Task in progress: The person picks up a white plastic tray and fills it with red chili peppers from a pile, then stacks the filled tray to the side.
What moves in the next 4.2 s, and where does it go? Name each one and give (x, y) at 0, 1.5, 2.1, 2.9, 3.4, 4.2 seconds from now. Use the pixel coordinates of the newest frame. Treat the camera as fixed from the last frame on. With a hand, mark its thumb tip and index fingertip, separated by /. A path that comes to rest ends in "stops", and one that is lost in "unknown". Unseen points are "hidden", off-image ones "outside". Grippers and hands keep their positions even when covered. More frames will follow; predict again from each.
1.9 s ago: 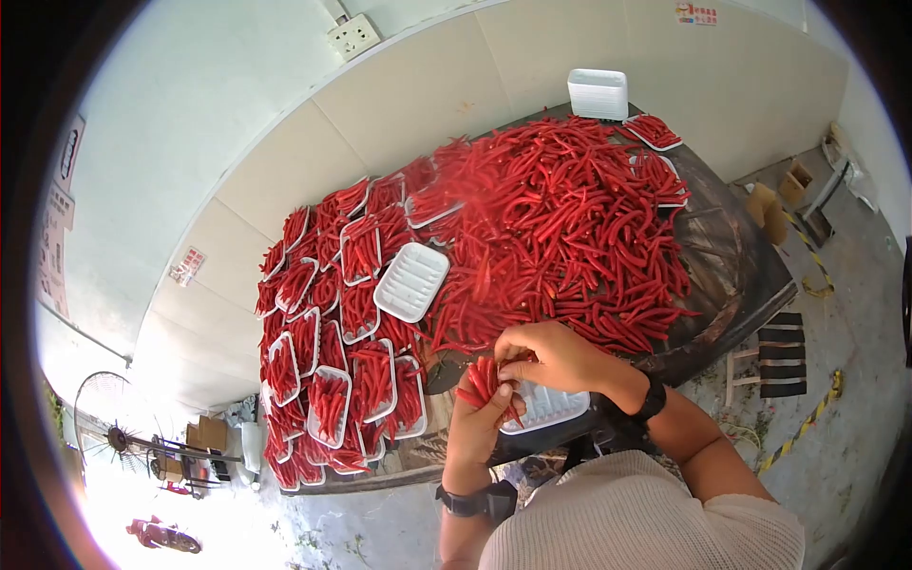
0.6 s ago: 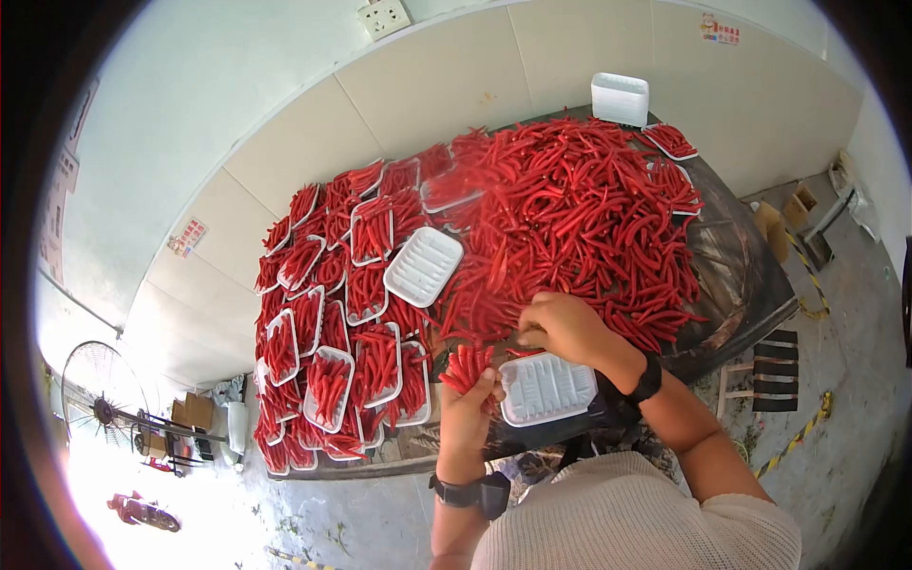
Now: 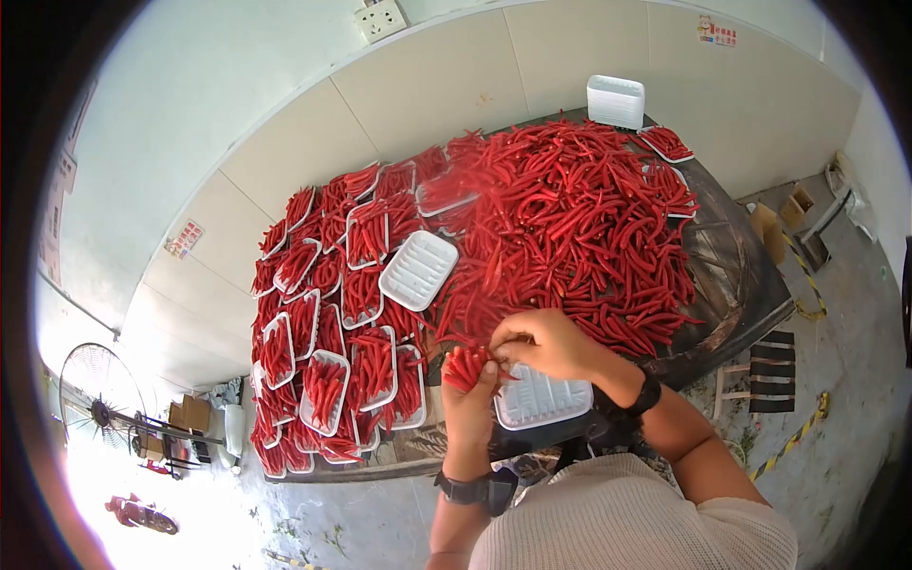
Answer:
bunch of red chili peppers: (469, 369) (490, 372) (467, 365) (489, 364) (483, 367) (507, 366)
left hand: (491, 362)/(483, 350) (509, 364)/(507, 349) (490, 359)/(472, 347) (512, 352)/(502, 342) (503, 359)/(491, 349) (534, 365)/(521, 350)
right hand: (504, 354)/(498, 346) (517, 358)/(515, 345) (543, 357)/(541, 350) (525, 352)/(527, 341) (544, 328)/(548, 317) (586, 352)/(583, 338)

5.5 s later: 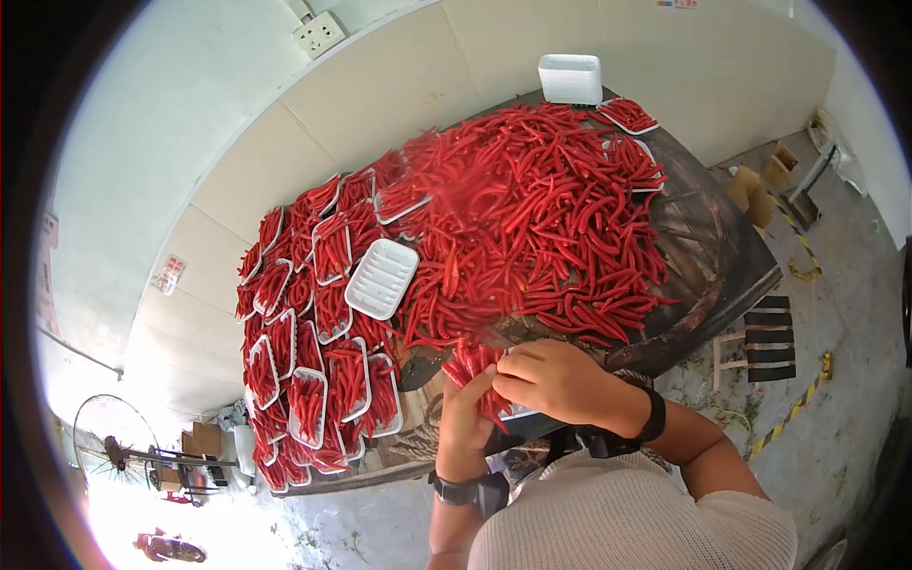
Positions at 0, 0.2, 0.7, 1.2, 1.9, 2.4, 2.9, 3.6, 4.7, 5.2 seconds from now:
bunch of red chili peppers: (475, 373) (467, 372) (458, 371) (453, 372) (449, 371) (455, 372) (461, 369) (455, 371) (511, 370) (489, 377)
left hand: (488, 366)/(483, 350) (481, 372)/(475, 353) (479, 368)/(469, 352) (466, 360)/(462, 355) (469, 364)/(461, 352) (473, 361)/(462, 350) (484, 363)/(470, 345) (481, 373)/(467, 352) (505, 379)/(510, 348) (492, 391)/(486, 342)
right hand: (516, 395)/(504, 385) (512, 393)/(496, 382) (556, 327)/(555, 312) (506, 340)/(507, 329) (567, 325)/(570, 315) (526, 344)/(528, 335) (525, 375)/(519, 360) (556, 309)/(549, 307) (520, 379)/(518, 345) (500, 374)/(492, 346)

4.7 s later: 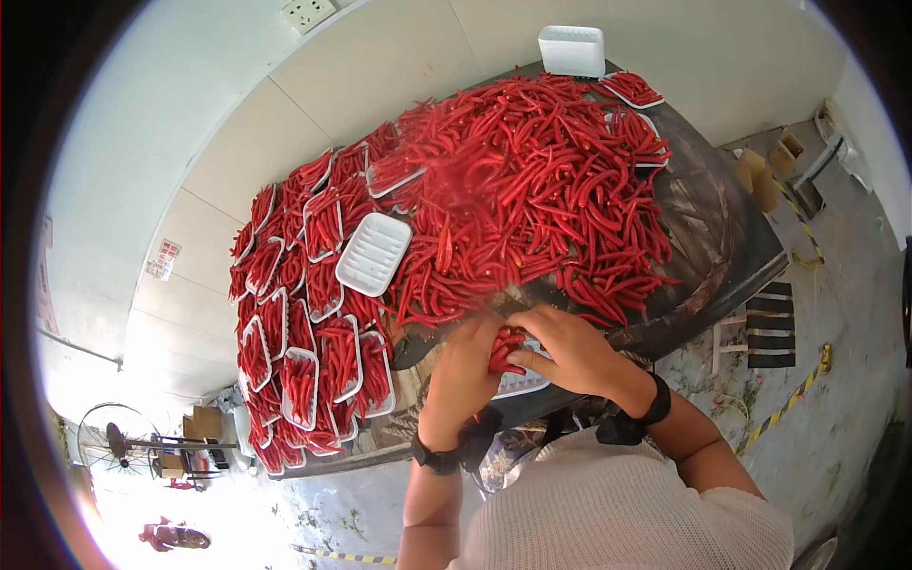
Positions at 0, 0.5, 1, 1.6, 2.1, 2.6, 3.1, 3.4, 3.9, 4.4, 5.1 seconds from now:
white plastic tray: (516, 373) (516, 373) (516, 373) (486, 364) (485, 363) (499, 365) (304, 330) (305, 318) stops
white plastic tray: (373, 254) (373, 254) (373, 254) (373, 254) (373, 254) (373, 254) (373, 254) (373, 254) (373, 254) (376, 254) (343, 225)
bunch of red chili peppers: (506, 351) (483, 358) (477, 363) (483, 362) (481, 360) (499, 365) (304, 332) (304, 311) (301, 304) (300, 316) (300, 316)
left hand: (500, 359)/(506, 327) (487, 371)/(480, 320) (469, 413)/(471, 389) (409, 377)/(399, 373) (481, 370)/(443, 339) (501, 396)/(500, 321) (347, 344)/(298, 304) (334, 307)/(293, 304) (330, 303)/(292, 306) (341, 269)/(332, 271) (305, 264)/(305, 267)
right hand: (516, 360)/(514, 324) (494, 353)/(486, 325) (486, 377)/(475, 340) (516, 335)/(512, 312) (507, 348)/(505, 337) (541, 312)/(542, 313) (551, 310)/(550, 311) stops

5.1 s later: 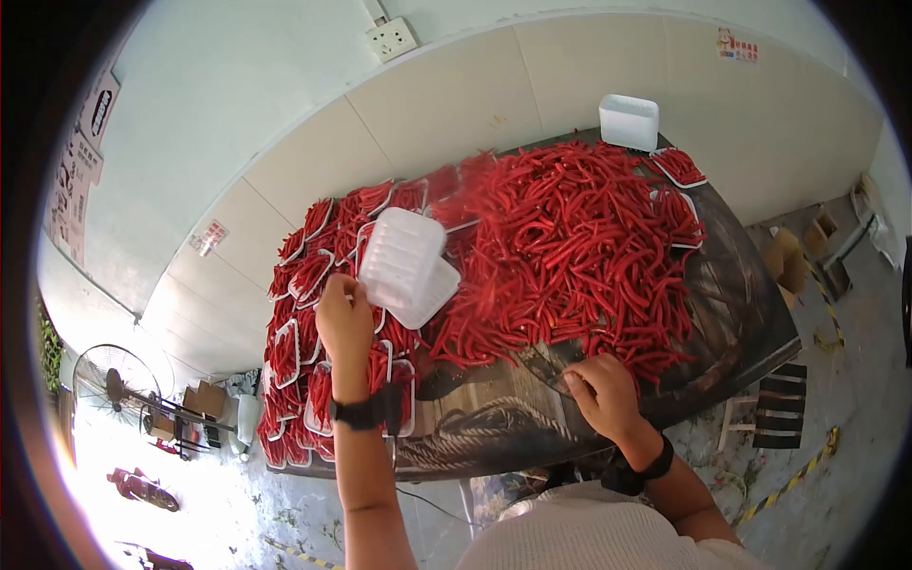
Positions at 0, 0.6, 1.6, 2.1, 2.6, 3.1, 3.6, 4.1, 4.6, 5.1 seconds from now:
white plastic tray: (400, 259) (525, 416) (546, 405) stops
left hand: (358, 286)/(358, 290) (495, 392)/(488, 373) (559, 415)/(557, 396) (515, 360)/(528, 362) (538, 366)/(539, 368) (510, 355)/(520, 355) (542, 362)/(543, 359) (514, 356)/(525, 360) (507, 355)/(520, 355) (516, 360)/(521, 353)
right hand: (571, 376)/(573, 371) (657, 378)/(665, 363) (619, 374)/(623, 369) (589, 356)/(596, 349) (597, 354)/(601, 346) (604, 361)/(608, 352) (563, 378)/(568, 369) (588, 367)/(594, 360) (599, 328)/(611, 323) (536, 385)/(535, 376)

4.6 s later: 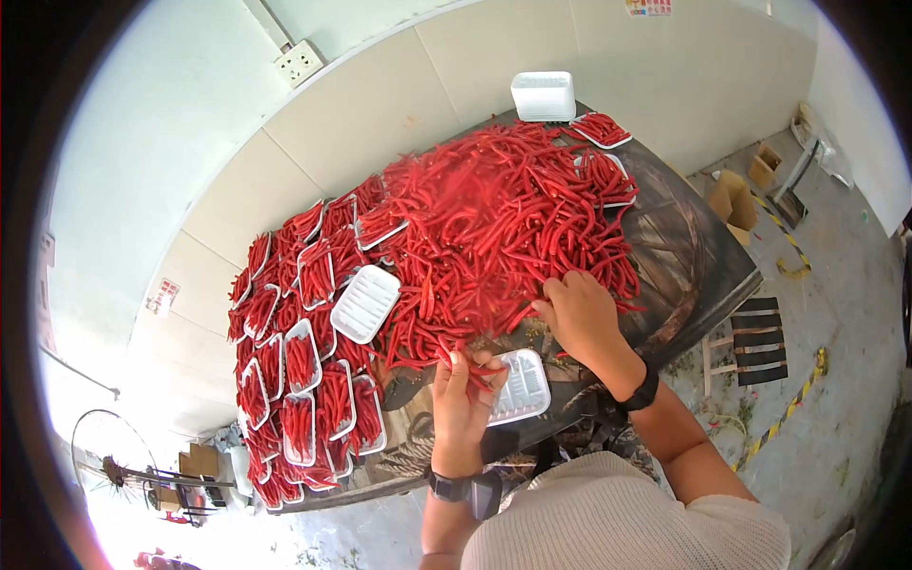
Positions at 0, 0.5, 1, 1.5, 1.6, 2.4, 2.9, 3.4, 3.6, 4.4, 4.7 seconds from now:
bunch of red chili peppers: (463, 365) (461, 360) (444, 368) (445, 377) (445, 377) (425, 385) (446, 384) (446, 379) (444, 378) (458, 376) (460, 375)
left hand: (453, 348)/(467, 346) (464, 351)/(467, 343) (450, 358)/(454, 359) (441, 358)/(446, 353) (436, 361)/(441, 357) (421, 370)/(421, 367) (443, 365)/(449, 356) (453, 371)/(452, 361) (453, 369)/(452, 362) (459, 362)/(462, 353) (461, 359)/(464, 357)
right hand: (542, 302)/(553, 295) (487, 372)/(484, 363) (547, 308)/(551, 304) (511, 324)/(511, 316) (518, 325)/(519, 323) (470, 354)/(480, 345) (468, 362)/(460, 349) (519, 318)/(510, 310) (519, 319)/(513, 314) (532, 309)/(531, 303) (537, 307)/(540, 303)

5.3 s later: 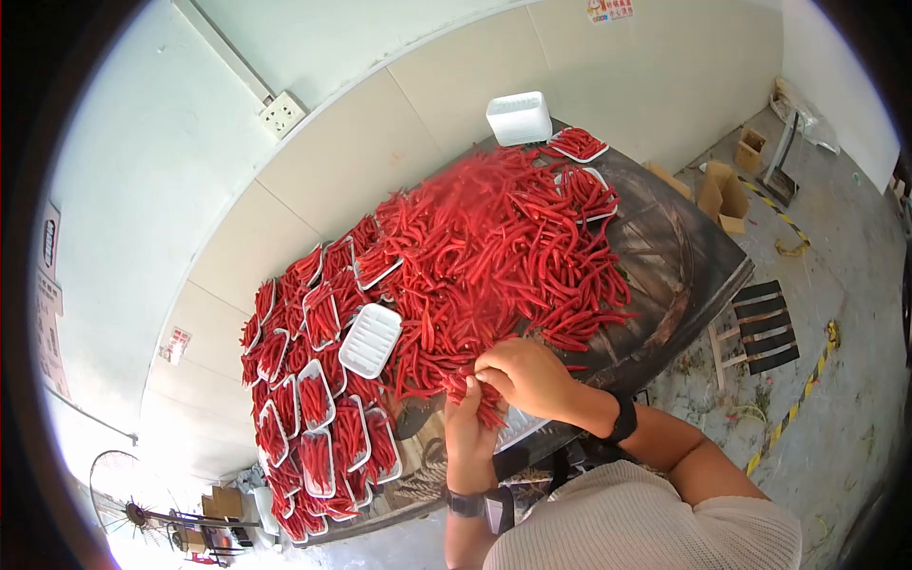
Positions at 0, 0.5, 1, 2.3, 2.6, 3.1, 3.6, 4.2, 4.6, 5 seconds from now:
bunch of red chili peppers: (472, 395) (471, 393) (458, 394) (475, 389) (474, 389) (487, 395) (482, 385) (492, 387) (476, 384) (466, 396)
left hand: (471, 378)/(474, 364) (467, 378)/(474, 373) (465, 383)/(458, 375) (504, 387)/(490, 369) (489, 380)/(483, 370) (511, 395)/(505, 377) (506, 382)/(495, 365) (513, 388)/(501, 369) (499, 381)/(481, 362) (489, 396)/(474, 376)
right hand: (483, 373)/(484, 367) (570, 299)/(577, 294) (543, 333)/(539, 326) (563, 310)/(563, 296) (567, 315)/(567, 306) (513, 388)/(502, 375) (576, 327)/(575, 314) (566, 328)/(565, 313) (529, 349)/(528, 341) (544, 339)/(548, 330)

